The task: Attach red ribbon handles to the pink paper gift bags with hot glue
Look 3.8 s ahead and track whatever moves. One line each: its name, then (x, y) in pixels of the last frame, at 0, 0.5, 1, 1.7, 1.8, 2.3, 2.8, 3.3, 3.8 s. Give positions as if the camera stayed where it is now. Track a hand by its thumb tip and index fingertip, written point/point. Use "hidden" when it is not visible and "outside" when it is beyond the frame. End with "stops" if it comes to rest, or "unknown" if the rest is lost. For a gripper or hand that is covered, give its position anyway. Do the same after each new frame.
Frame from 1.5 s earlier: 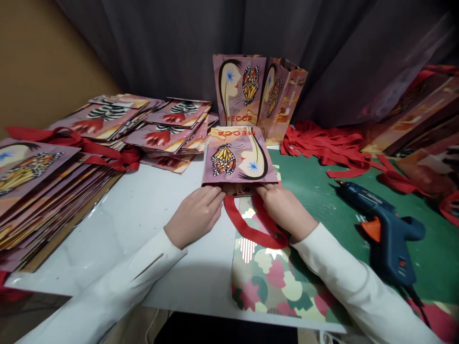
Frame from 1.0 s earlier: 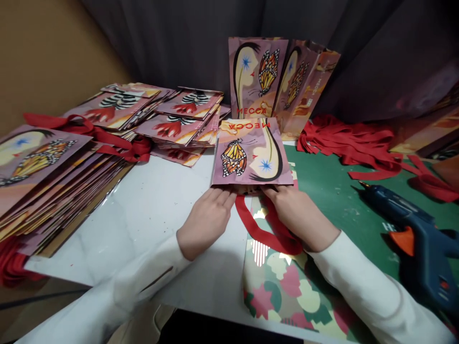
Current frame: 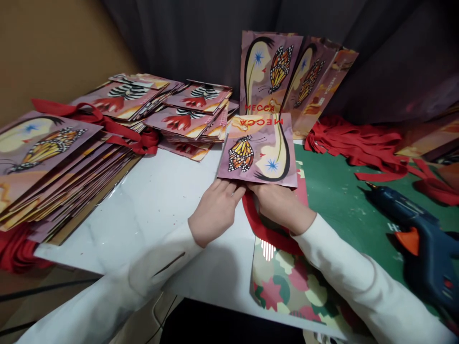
pink paper gift bag with red ribbon handle: (259, 154) (260, 147) (271, 138) (274, 146) (274, 146) (271, 150) (273, 151) stops
left hand: (236, 198)/(249, 187) (240, 186)/(242, 183) (244, 177)/(252, 175) (254, 192)/(267, 187) (259, 194)/(270, 186) (253, 189)/(260, 186) (254, 190)/(257, 192) (262, 197)/(265, 195) (245, 194)/(252, 195)
right hand: (261, 191)/(244, 180) (289, 191)/(267, 177) (298, 188)/(283, 176) (297, 190)/(285, 181) (297, 192)/(285, 186) (302, 196)/(288, 187) (302, 194)/(291, 191) (285, 199)/(276, 189) (309, 195)/(298, 194)

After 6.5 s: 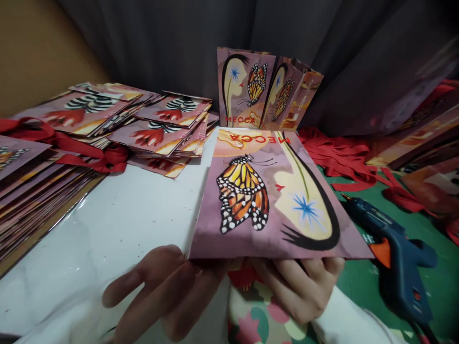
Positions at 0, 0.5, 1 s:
right hand: (257, 268)/(248, 260) (257, 244)/(245, 230) (256, 241)/(244, 226)

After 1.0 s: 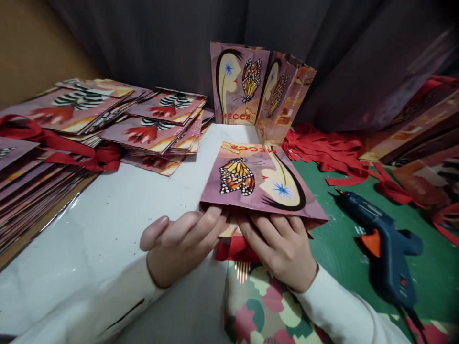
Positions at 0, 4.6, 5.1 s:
pink paper gift bag with red ribbon handle: (257, 181) (255, 174) (248, 175)
left hand: (205, 232)/(229, 218) (219, 221)/(236, 208) (215, 218)/(222, 213)
right hand: (250, 235)/(239, 221) (237, 195)/(232, 200) (253, 230)/(250, 239)

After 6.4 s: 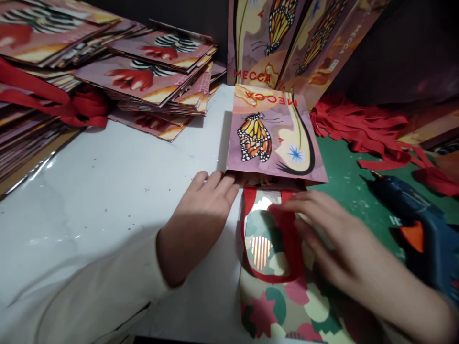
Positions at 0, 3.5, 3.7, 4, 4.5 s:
pink paper gift bag with red ribbon handle: (273, 140) (308, 113) (308, 111) (275, 126) (273, 106)
left hand: (227, 197)/(235, 189) (248, 175)/(217, 138) (247, 179)/(215, 138) (238, 167)/(211, 136) (218, 167)/(208, 155)

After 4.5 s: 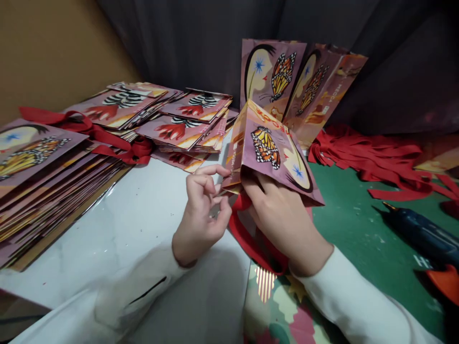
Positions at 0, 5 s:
pink paper gift bag with red ribbon handle: (271, 155) (277, 162)
right hand: (250, 193)/(238, 175) (277, 167)/(282, 162)

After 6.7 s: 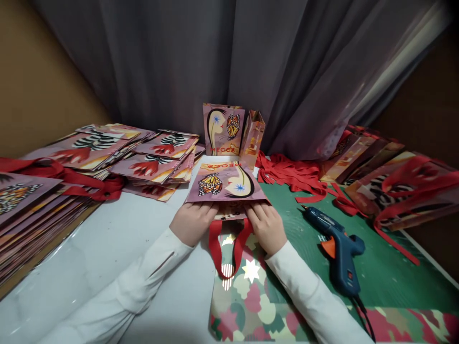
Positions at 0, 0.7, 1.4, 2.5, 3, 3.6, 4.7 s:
pink paper gift bag with red ribbon handle: (225, 184) (226, 185) (232, 187) (228, 209) (221, 201) (225, 199) (229, 202)
left hand: (209, 212)/(216, 208) (208, 207)/(209, 210) (217, 216)/(221, 217) (216, 211)/(222, 196) (211, 206)/(219, 194) (209, 207)/(218, 194) (227, 242)/(245, 219)
right hand: (248, 214)/(244, 207) (252, 213)/(249, 209) (249, 217)/(244, 211) (261, 224)/(256, 209) (246, 228)/(238, 203) (251, 262)/(248, 243) (286, 321)/(269, 325)

